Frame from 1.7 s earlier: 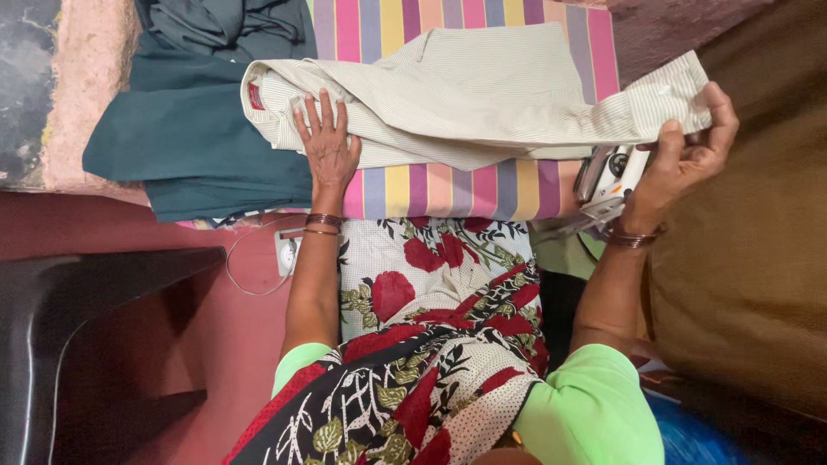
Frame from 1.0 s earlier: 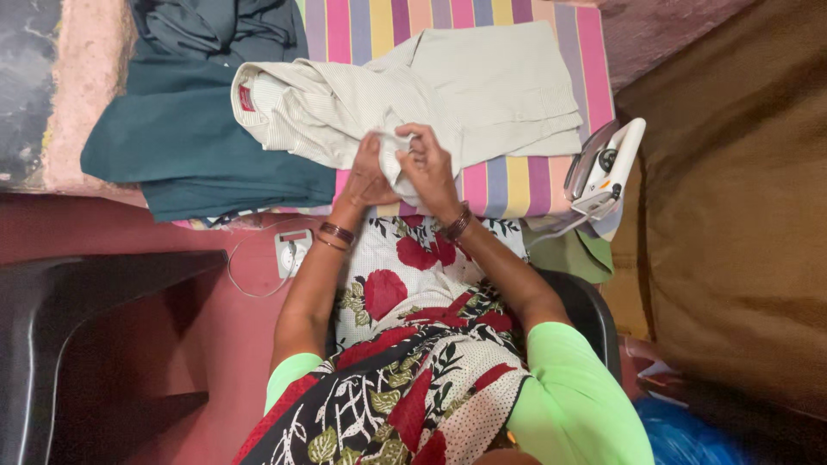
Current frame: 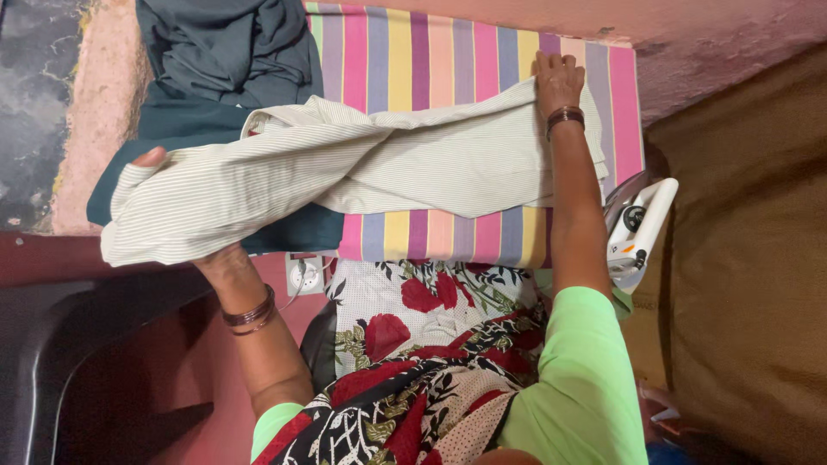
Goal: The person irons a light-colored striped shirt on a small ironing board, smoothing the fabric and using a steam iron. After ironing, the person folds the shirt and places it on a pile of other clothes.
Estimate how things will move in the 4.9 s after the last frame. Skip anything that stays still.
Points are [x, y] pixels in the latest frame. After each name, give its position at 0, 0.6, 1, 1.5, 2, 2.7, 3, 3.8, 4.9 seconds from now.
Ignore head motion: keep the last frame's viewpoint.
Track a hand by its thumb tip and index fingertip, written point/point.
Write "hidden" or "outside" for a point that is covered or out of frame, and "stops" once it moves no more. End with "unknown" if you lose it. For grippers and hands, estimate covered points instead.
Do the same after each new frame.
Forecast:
light striped shirt: [368, 152] [365, 161] [371, 161] [385, 167] [380, 170] [378, 168] [383, 171] [419, 190] [469, 163]
left hand: [169, 174]/[152, 163] [125, 195]/[103, 182] [132, 202]/[108, 189] [133, 211]/[107, 197] [135, 219]/[107, 204] [142, 220]/[110, 203] [217, 220]/[187, 194] [468, 294]/[482, 274] [403, 208]/[401, 180]
right hand: [541, 71]/[540, 57] [546, 97]/[530, 87] [583, 107]/[576, 104] [578, 181]/[580, 165] [574, 179]/[560, 155] [510, 144]/[525, 117] [499, 154]/[511, 127] [495, 316]/[484, 228] [747, 240]/[815, 261]

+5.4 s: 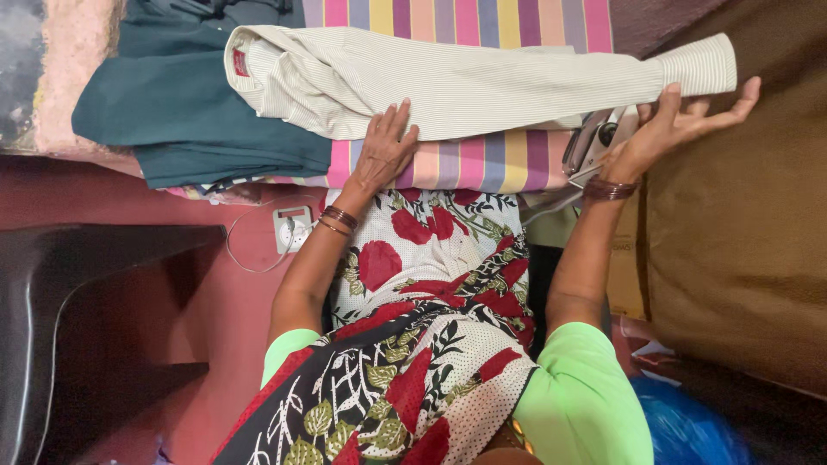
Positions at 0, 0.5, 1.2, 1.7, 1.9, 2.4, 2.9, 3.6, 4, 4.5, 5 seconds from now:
light striped shirt: [439, 88] [432, 95] [419, 98] [439, 89] [444, 93] [411, 87] [406, 95] [402, 93] [398, 92] stops
left hand: [412, 145]/[413, 124] [377, 135]/[380, 115] [403, 158]/[391, 143] [400, 62]/[405, 35] [397, 53]/[401, 44] [356, 38]/outside [375, 139]/[364, 118] [357, 146]/[352, 134] [386, 151]/[378, 113] [388, 156]/[377, 117] [392, 155]/[380, 116]
right hand: [670, 93]/[753, 91] [654, 73]/[728, 61] [610, 83]/[620, 70] [639, 110]/[661, 75] [641, 112]/[659, 85] [569, 98]/[617, 81] [501, 104]/[520, 77] [510, 107]/[524, 83] [520, 102]/[549, 79] [529, 101]/[575, 93] [537, 98]/[571, 110]

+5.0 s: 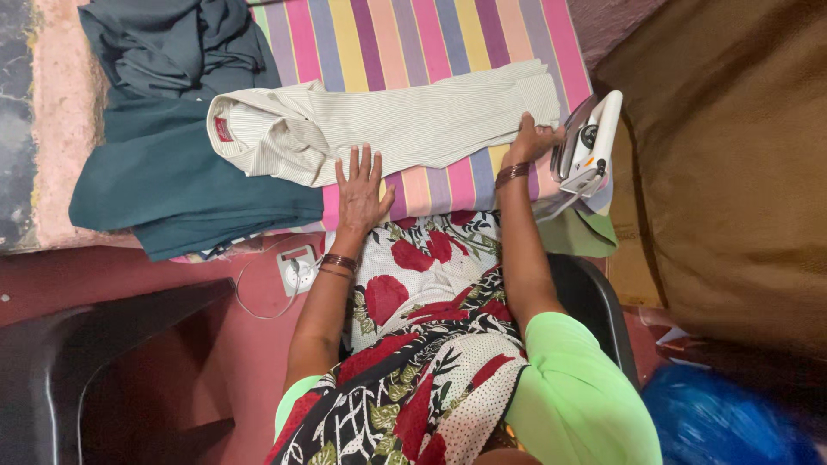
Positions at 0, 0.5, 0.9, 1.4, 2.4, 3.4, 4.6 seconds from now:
light striped shirt: [388, 125] [383, 128] [394, 127] [434, 116] [425, 129] [409, 129] [413, 129]
left hand: [393, 187]/[377, 151] [394, 187]/[377, 153] [396, 187]/[380, 152] [387, 181]/[376, 148] [276, 95]/[265, 73] [291, 122]/[279, 116] [347, 135]/[338, 119]
right hand: [527, 112]/[562, 119] [510, 96]/[537, 98] [513, 91]/[528, 92] [569, 93]/[567, 89] [544, 116]/[551, 119] [539, 121]/[546, 125] [547, 122]/[553, 123]

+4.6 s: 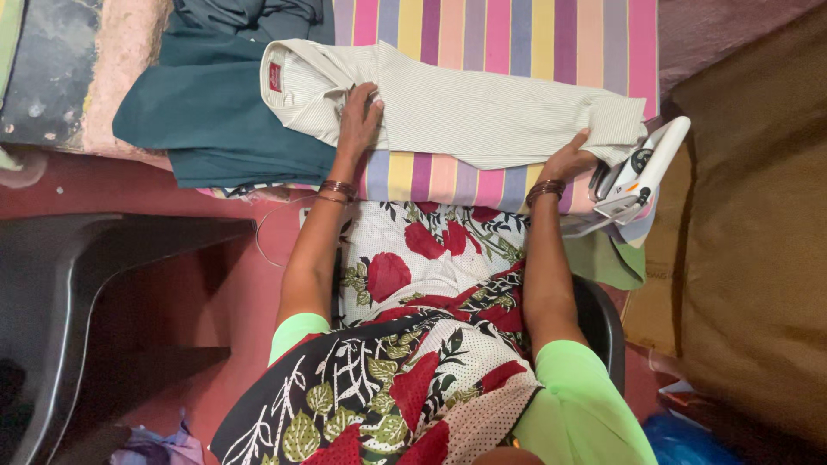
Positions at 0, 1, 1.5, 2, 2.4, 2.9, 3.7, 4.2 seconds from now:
light striped shirt: [446, 112] [450, 110] [372, 87] [366, 92] [372, 92] [410, 91] [410, 102] [401, 98]
left hand: [378, 106]/[372, 89] [406, 129]/[400, 97] [325, 107]/[302, 86] [334, 102]/[301, 84] [330, 102]/[306, 82] [373, 114]/[367, 90] [374, 113]/[365, 109] [367, 126]/[356, 108]
right hand: [586, 130]/[593, 132] [590, 128]/[603, 127] [397, 74]/[406, 57] [441, 102]/[463, 78] [438, 109]/[473, 86] [486, 115]/[491, 103] [645, 177]/[705, 178] [477, 226]/[488, 200]

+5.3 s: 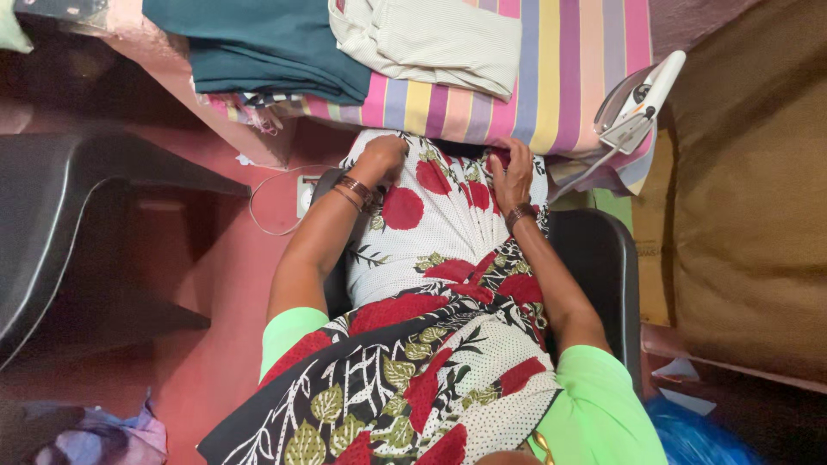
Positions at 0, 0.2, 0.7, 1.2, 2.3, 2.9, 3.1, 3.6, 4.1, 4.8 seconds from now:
light striped shirt: [426, 39] [426, 39] [432, 32] [461, 40] [429, 47] stops
white electric iron: [640, 102] [640, 102] [640, 102] [640, 102] [639, 102] [656, 68] [589, 33] [475, 36] [527, 43] [546, 55]
right hand: [493, 159]/[503, 141] [490, 121]/[516, 94] [485, 86]/[505, 57] [533, 81]/[536, 67] [612, 127]/[645, 89] [622, 94]/[667, 50] [566, 72]/[605, 24] [459, 75]/[477, 27] [518, 71]/[538, 16] [539, 86]/[562, 35]

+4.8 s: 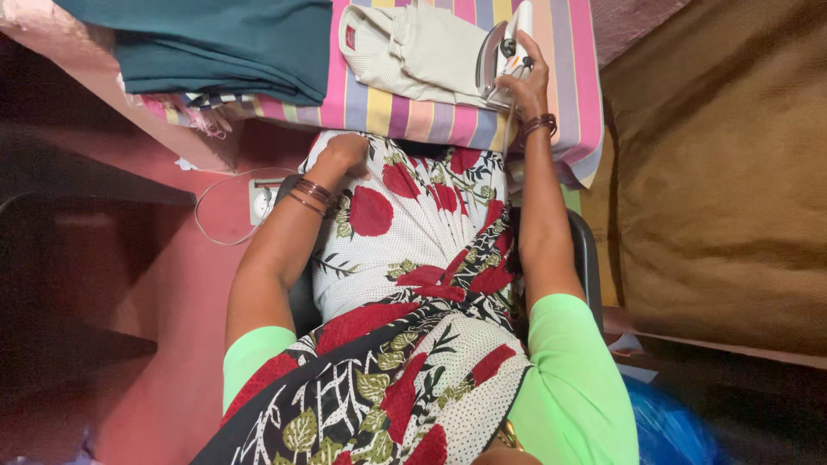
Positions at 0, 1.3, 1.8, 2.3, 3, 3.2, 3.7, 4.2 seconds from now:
white electric iron: [504, 57] [502, 64] [504, 58] [506, 59] [435, 52] [435, 60] [434, 42] [445, 51]
right hand: [499, 87]/[518, 37] [490, 83]/[518, 42] [487, 84]/[519, 43] [493, 84]/[521, 45] [438, 81]/[451, 32] [438, 88]/[449, 40] [434, 61]/[446, 18] [454, 79]/[458, 29]

